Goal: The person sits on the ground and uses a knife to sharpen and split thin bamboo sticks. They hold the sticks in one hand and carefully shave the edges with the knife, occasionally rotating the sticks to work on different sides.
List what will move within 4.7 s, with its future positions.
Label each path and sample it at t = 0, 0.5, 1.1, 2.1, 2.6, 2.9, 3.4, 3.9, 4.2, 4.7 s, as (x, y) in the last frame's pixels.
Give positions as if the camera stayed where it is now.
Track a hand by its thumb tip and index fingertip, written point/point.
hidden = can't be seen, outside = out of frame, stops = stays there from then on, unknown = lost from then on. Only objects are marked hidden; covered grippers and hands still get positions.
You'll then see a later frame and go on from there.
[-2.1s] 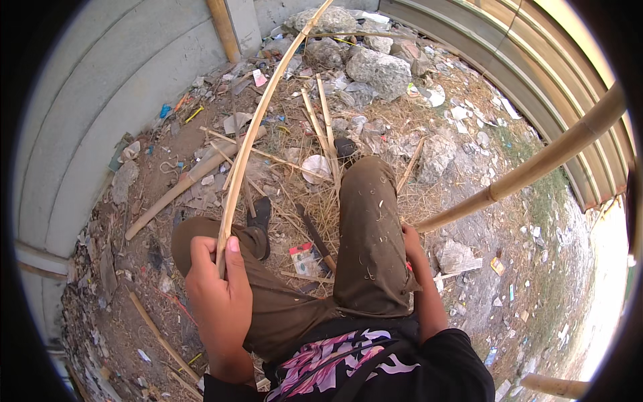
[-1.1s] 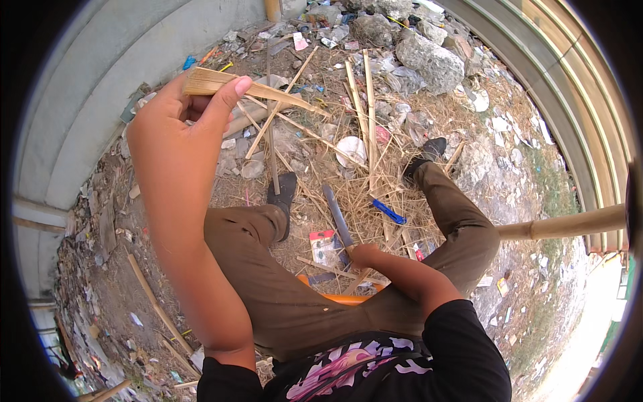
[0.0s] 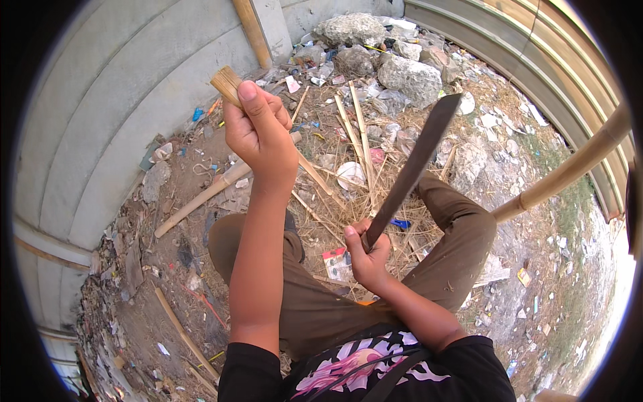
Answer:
long split bamboo strip: (301, 161) (310, 152) (287, 157) (287, 150) (280, 143) (294, 158) (291, 160) (283, 156) (292, 162) (294, 154)
machete with wooden handle: (407, 179) (367, 158) (395, 139) (346, 229) (341, 213) (374, 113) (346, 168) (342, 184) (442, 161) (404, 104)
left hand: (246, 87)/(268, 105) (253, 90)/(280, 110) (232, 90)/(260, 114) (243, 81)/(266, 105) (237, 79)/(250, 88) (238, 77)/(265, 99) (233, 85)/(260, 107) (231, 80)/(253, 104) (242, 78)/(261, 98) (254, 53)/(275, 74)
right hand: (349, 229)/(356, 245) (354, 227)/(364, 242) (369, 213)/(375, 232) (337, 244)/(343, 252) (338, 233)/(345, 242) (361, 190)/(372, 210) (353, 209)/(365, 227) (351, 219)/(361, 231) (365, 195)/(371, 214) (371, 168)/(379, 188)

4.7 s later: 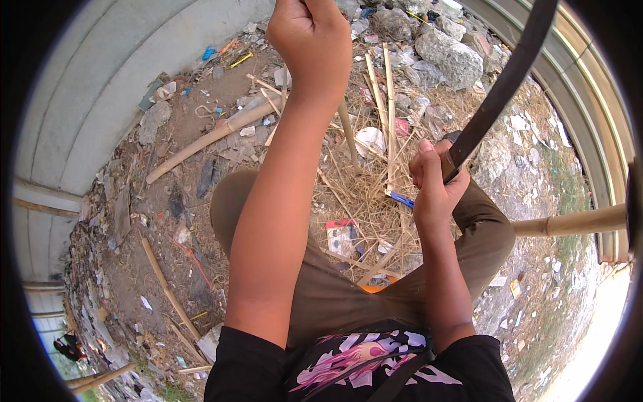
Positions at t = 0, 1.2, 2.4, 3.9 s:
long split bamboo strip: (343, 111) (344, 88) (381, 102) (360, 115)
machete with wooden handle: (497, 95) (408, 114) (361, 162) (358, 157)
left hand: outside/(339, 3) outside/(279, 29) outside/(368, 27) outside/(340, 36)
right hand: (422, 148)/(425, 173) (373, 178)/(377, 195) (357, 201)/(367, 213) (344, 209)/(354, 223)

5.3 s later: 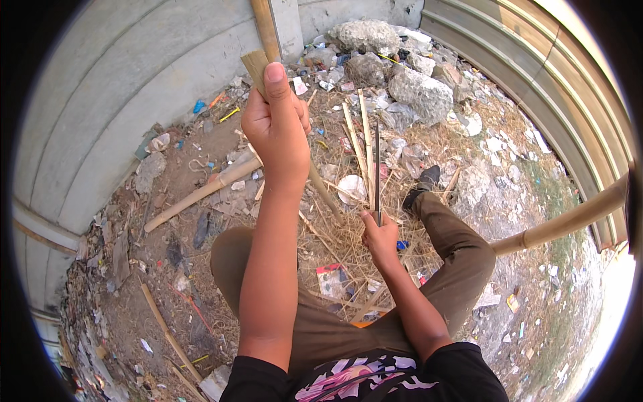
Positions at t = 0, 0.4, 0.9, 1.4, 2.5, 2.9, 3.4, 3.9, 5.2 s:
long split bamboo strip: (312, 173) (316, 187) (314, 184) (302, 173) (298, 161) (297, 175) (289, 163) (298, 163) (288, 164)
machete with wooden handle: (378, 181) (350, 235) (357, 205) (459, 203) (344, 228) (341, 239) (457, 188) (350, 241) (348, 179)
left hand: (271, 66)/(287, 108) (277, 76)/(289, 116) (270, 71)/(283, 108) (248, 71)/(265, 109) (276, 70)/(267, 115) (245, 78)/(266, 116) (220, 57)/(249, 104) (252, 54)/(271, 94) (254, 47)/(271, 82)
right hand: (366, 212)/(367, 222) (346, 251)/(350, 261) (348, 244)/(350, 253) (375, 212)/(374, 223) (345, 251)/(347, 258) (346, 253)/(350, 262) (378, 223)/(384, 239) (349, 249)/(358, 259) (350, 229)/(358, 243)

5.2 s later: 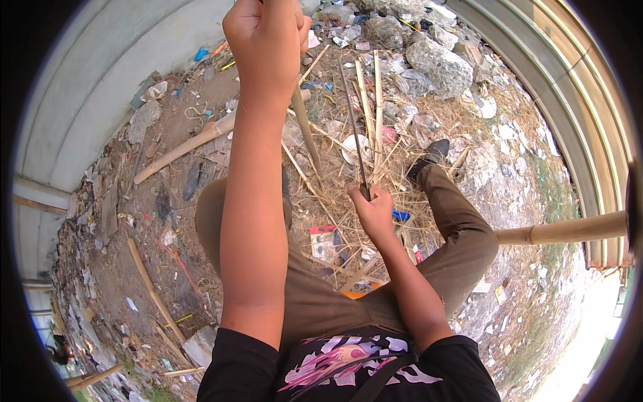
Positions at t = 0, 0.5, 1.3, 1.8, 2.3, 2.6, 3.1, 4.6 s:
long split bamboo strip: (297, 104) (287, 106) (270, 112) (262, 103) (265, 98) (273, 92) (270, 97) (272, 112)
machete with wooden handle: (356, 136) (327, 205) (328, 198) (328, 211) (352, 168) (334, 191) (332, 205) (332, 194)
left hand: outside/(289, 7) outside/(251, 19) (189, 4)/(207, 30) outside/(219, 28) outside/(223, 24) outside/(241, 18) outside/(251, 20) outside/(248, 24)
right hand: (352, 190)/(360, 206) (328, 227)/(336, 233) (325, 219)/(329, 227) (325, 225)/(330, 234) (329, 211)/(333, 223) (333, 215)/(339, 225) (335, 233)/(340, 241) (335, 222)/(338, 232)

